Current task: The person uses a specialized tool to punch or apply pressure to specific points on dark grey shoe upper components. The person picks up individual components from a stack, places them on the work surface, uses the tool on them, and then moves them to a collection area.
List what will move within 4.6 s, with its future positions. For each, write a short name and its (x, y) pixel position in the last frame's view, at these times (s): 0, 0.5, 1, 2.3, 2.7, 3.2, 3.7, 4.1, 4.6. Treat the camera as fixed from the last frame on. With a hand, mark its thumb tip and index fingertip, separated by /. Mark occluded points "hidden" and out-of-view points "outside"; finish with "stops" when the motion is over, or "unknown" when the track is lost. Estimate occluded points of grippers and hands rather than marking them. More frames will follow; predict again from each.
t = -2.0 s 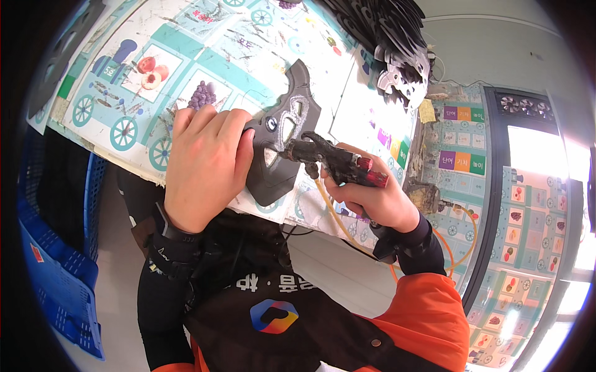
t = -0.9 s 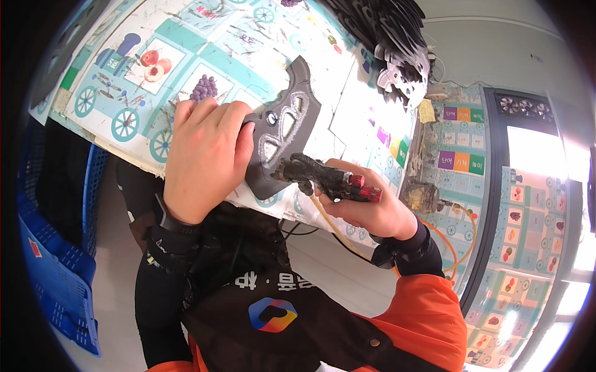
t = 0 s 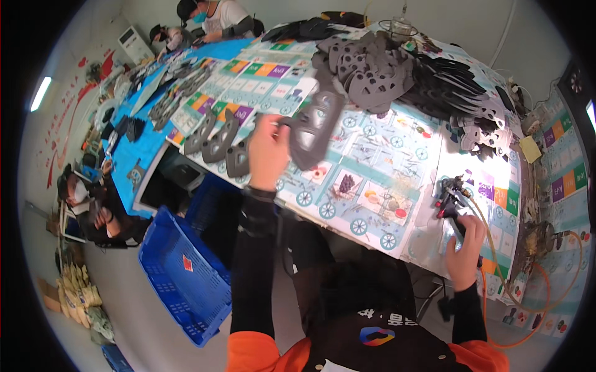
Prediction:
dark grey shoe upper piece: (315, 123) (288, 97) (281, 100) stops
left hand: (288, 127)/(281, 119) (271, 88)/(267, 87) (337, 151)/(337, 133) (351, 190)/(352, 184) (351, 190)/(353, 185) (352, 190)/(352, 185) (343, 190)/(333, 153) (304, 234)/(323, 180) (354, 201)/(361, 201)
right hand: (458, 239)/(464, 219) (449, 258)/(451, 251) (447, 247)/(448, 244) (445, 246)/(444, 245) stops

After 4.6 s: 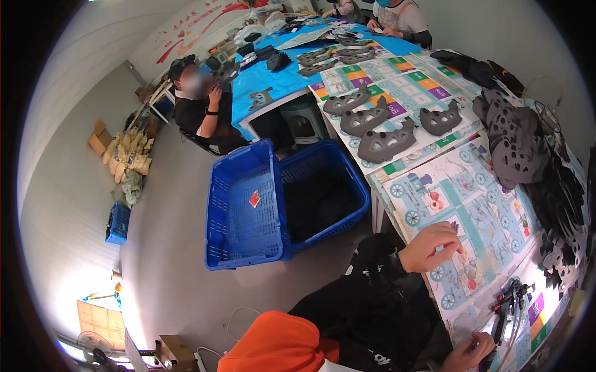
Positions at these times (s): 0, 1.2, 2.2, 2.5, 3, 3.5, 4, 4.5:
left hand: (454, 247)/(458, 251) (455, 247)/(455, 248) (366, 169)/(381, 156) (291, 182)/(322, 151) (319, 188)/(337, 171) (416, 238)/(430, 206) (291, 215)/(325, 232) (436, 226)/(445, 224)
right hand: (482, 333)/(477, 334) (484, 335)/(476, 335) (473, 345)/(476, 337) (475, 334)/(473, 332) (479, 334)/(474, 334) (499, 342)/(506, 315) outside/(500, 327) (484, 332)/(494, 316)

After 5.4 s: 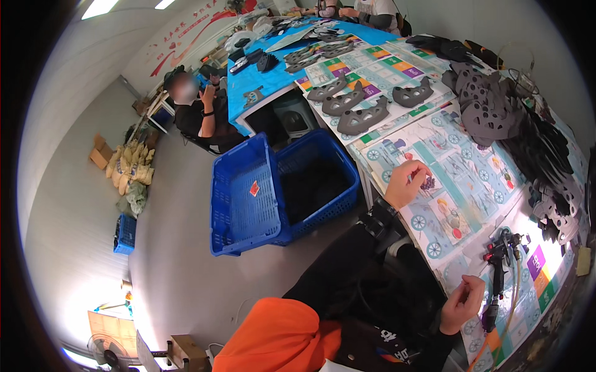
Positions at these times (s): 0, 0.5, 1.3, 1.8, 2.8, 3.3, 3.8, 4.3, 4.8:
dark grey shoe upper piece: hidden hidden hidden hidden hidden hidden (487, 118) (487, 118) (485, 130)
left hand: (423, 170)/(427, 174) (418, 166)/(423, 170) (297, 307)/(444, 243) (390, 246)/(451, 232) (325, 235)/(372, 182) (395, 235)/(422, 194) (364, 161)/(378, 179) (459, 112)/(448, 102) (462, 137)/(465, 124)
right hand: (465, 285)/(466, 278) (457, 291)/(458, 286) (457, 288)/(457, 282) (466, 288)/(465, 281) (489, 235)/(520, 226) (496, 258)/(456, 212) (482, 295)/(485, 290) (467, 294)/(469, 295) (468, 290)/(471, 293)

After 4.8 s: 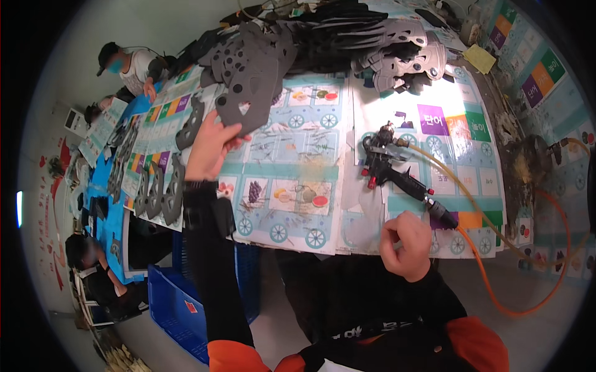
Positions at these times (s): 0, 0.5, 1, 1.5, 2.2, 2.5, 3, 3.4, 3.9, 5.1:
black and red glue spray gun: (384, 167) (384, 167) (384, 167) (384, 167) (405, 145) (364, 195) (318, 193) (314, 200) (307, 195) (317, 215)
dark grey shoe upper piece: (251, 93) (286, 182) (298, 175) (276, 180) (311, 185) (313, 190) (298, 193) (302, 197) stops
left hand: (238, 125)/(233, 109) (287, 220)/(259, 179) (286, 198)/(263, 166) (254, 194)/(248, 175) (285, 198)/(278, 183) (298, 203)/(290, 190) (281, 203)/(276, 192) stops
right hand: (386, 231)/(390, 232) (397, 224)/(399, 227) (392, 224)/(393, 225) (408, 186)/(408, 149) (413, 171)/(398, 149) (392, 224)/(372, 205) (334, 216)/(333, 212) (328, 223)/(329, 215) (325, 215)/(324, 208) (336, 235)/(333, 226)

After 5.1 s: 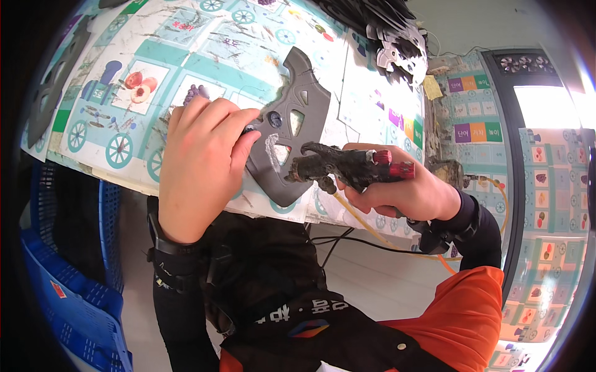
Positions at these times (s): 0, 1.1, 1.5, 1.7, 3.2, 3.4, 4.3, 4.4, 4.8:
black and red glue spray gun: (349, 166) (373, 137) (373, 123) (374, 117) (374, 110) (375, 115) (366, 141) (369, 145) (385, 137)
dark grey shoe upper piece: (290, 130) (295, 130) (296, 128) (296, 126) (293, 127) (290, 128) (291, 128) (292, 128) (304, 127)
right hand: (360, 198)/(340, 184) (378, 172)/(365, 162) (379, 163)/(383, 166) (380, 165)/(384, 160) (381, 167)/(379, 152) (384, 172)/(381, 155) (371, 173)/(355, 159) (372, 177)/(356, 163) (387, 175)/(361, 149)

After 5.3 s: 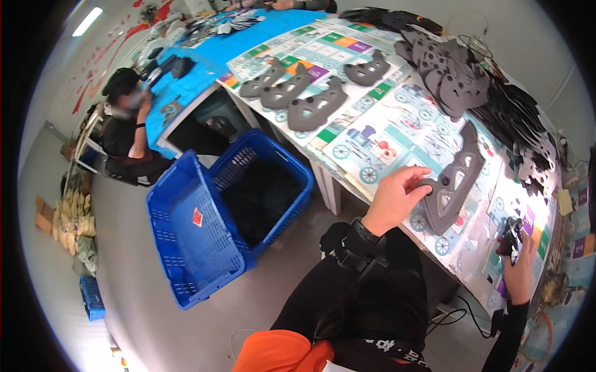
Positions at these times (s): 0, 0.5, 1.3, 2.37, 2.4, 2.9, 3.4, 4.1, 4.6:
black and red glue spray gun: (512, 240) (511, 241) (511, 241) (511, 241) (511, 241) (511, 241) (505, 239) (513, 231) (480, 237)
dark grey shoe upper piece: (456, 183) (263, 159) (183, 108) (222, 86) (222, 86) hidden hidden hidden hidden
dark grey shoe upper piece: hidden hidden (460, 89) (447, 87) (452, 89) (480, 179) (463, 224) (457, 208) (455, 206)
left hand: (426, 190)/(429, 172) (250, 184)/(253, 173) (190, 113)/(195, 113) (434, 96)/(423, 86) (431, 94)/(422, 87) (443, 189)/(438, 155) (442, 216)/(443, 180) (436, 196)/(428, 194) (440, 204)/(429, 199)
right hand: (516, 259)/(525, 234) (490, 278)/(494, 270) (490, 276)/(492, 271) (475, 280)/(484, 271) (475, 279)/(483, 271) (509, 277)/(519, 260) (499, 257)/(513, 235) (514, 256)/(504, 235) (482, 257)/(476, 250)

